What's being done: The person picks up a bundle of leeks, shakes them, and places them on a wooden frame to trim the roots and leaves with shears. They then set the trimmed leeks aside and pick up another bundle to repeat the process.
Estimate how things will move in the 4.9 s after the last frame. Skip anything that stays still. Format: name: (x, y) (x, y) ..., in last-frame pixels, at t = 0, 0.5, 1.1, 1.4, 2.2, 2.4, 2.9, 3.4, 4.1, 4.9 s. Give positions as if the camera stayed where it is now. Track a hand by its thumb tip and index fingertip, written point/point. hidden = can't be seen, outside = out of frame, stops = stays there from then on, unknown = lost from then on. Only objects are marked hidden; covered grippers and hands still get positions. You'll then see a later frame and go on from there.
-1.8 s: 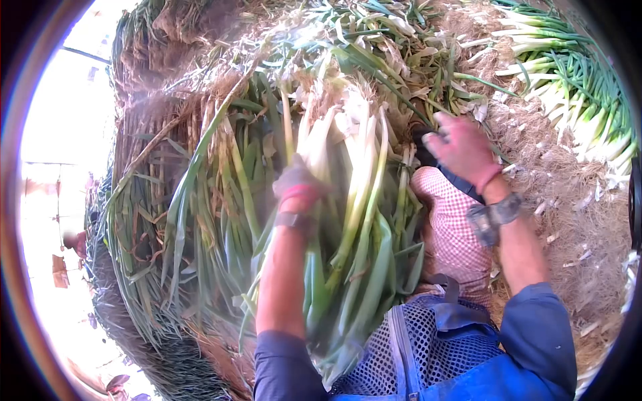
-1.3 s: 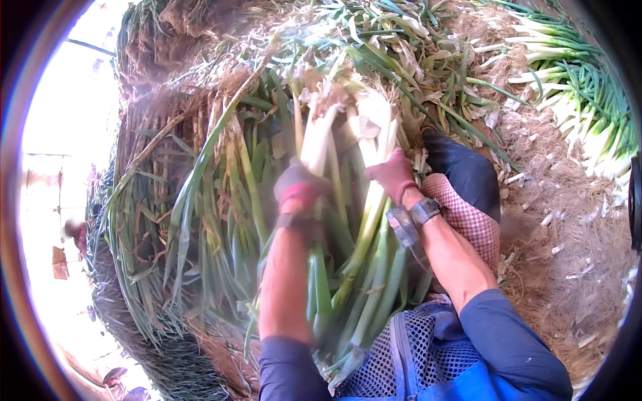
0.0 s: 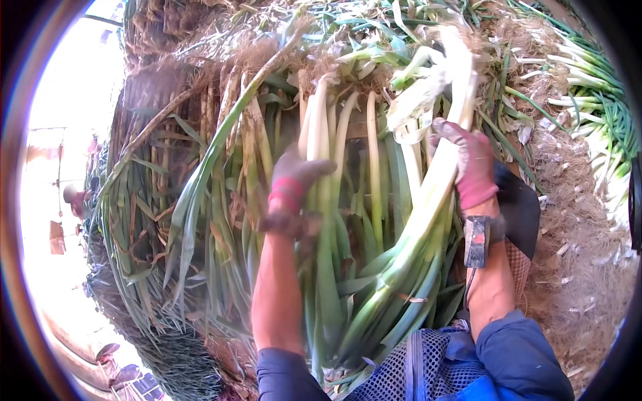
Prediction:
large bundle of leeks: (356, 221) (344, 217) (339, 210) (322, 221) outside outside (300, 358) (308, 357) (302, 345) (292, 331)
left hand: (330, 162)/(317, 150) (333, 161)/(320, 146) (337, 163)/(329, 149) (330, 212)/(308, 162) unknown
right hand: (440, 119)/(438, 121) (366, 148)/(362, 154) (350, 134)/(335, 137) (341, 154)/(314, 158) unknown

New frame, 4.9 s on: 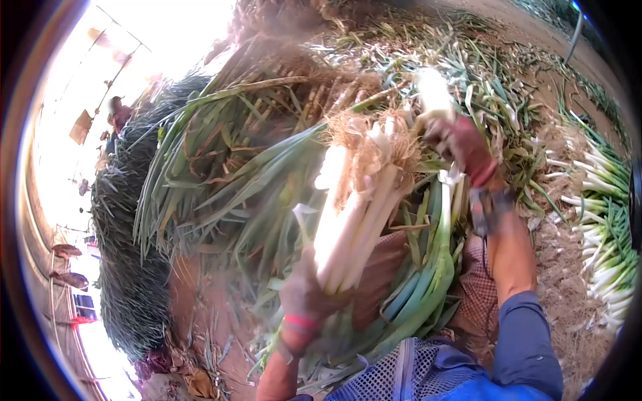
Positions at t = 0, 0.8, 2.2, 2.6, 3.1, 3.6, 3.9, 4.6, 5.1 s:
large bundle of leeks: (336, 261) (336, 262) (336, 249) (343, 268) (356, 269) (363, 264) (360, 268) (353, 269) (341, 290)
left hand: (351, 287)/(307, 242) (353, 290)/(311, 237) (352, 288)/(309, 239) (360, 283)/(322, 244) (363, 283)/(348, 257) (367, 280)/(348, 253) (360, 282)/(347, 254) (360, 294)/(335, 257) (367, 296)/(339, 261)
right hand: (427, 124)/(425, 121) (457, 120)/(447, 123) (465, 230)/(461, 214) (459, 93)/(458, 72) (416, 145)/(415, 138) (418, 176)/(441, 168) (460, 121)/(468, 124) (498, 108)/(502, 105) (386, 265)/(354, 240)

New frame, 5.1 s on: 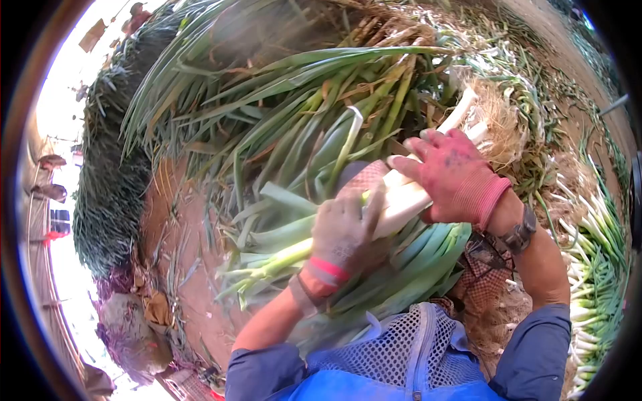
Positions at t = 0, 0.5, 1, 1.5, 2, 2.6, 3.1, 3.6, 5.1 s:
large bundle of leeks: (366, 216) (339, 240) (326, 252) (308, 259) (314, 261) (333, 262) (333, 252) (298, 260) (101, 331)
left hand: (389, 232)/(377, 179) (325, 233)/(307, 198) (282, 289)/(279, 275) (260, 299)/(254, 299) (261, 240)/(259, 232) (280, 287)/(293, 264) (415, 236)/(423, 213) (380, 243)/(401, 214) (111, 334)/(83, 269)
right hand: (426, 200)/(402, 159) (422, 197)/(408, 167) (420, 202)/(401, 160) (420, 207)/(406, 164) (419, 208)/(410, 168) (412, 212)/(408, 171) (415, 209)/(403, 166) (405, 221)/(410, 181) (166, 333)/(59, 237)

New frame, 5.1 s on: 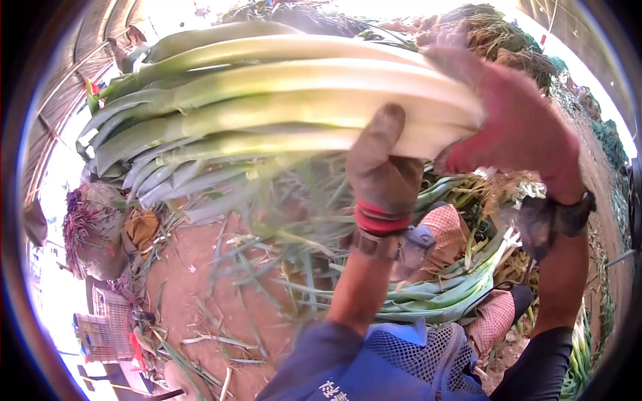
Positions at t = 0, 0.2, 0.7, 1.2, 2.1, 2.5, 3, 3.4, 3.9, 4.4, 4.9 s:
large bundle of leeks: (301, 110) (309, 147) (468, 164) (519, 205) hidden (596, 348) hidden hidden hidden hidden hidden
small bundle of leeks: (466, 286) (466, 286) (466, 286) (466, 286) (466, 286) (466, 286) (466, 286) (494, 278) (493, 275) (496, 265) (507, 259)
left hand: (397, 118)/(383, 76) (411, 154)/(407, 119) (404, 162)/(418, 140) (527, 146)/(515, 129) (595, 311)/(600, 299) (495, 230)/(493, 227) (498, 272)/(490, 266) (503, 274)/(494, 261) (501, 271)/(495, 264) (499, 259)/(497, 255) (517, 242)/(510, 249)
right hand: (450, 162)/(434, 58) (458, 183)/(446, 97) (484, 212)/(480, 154) (468, 215)/(465, 192) (582, 346)/(575, 355) (546, 314)/(541, 314) (540, 288)/(534, 291) (499, 293)/(493, 298) (479, 295)/(473, 302) (508, 265)/(506, 268) (508, 253)/(508, 256)

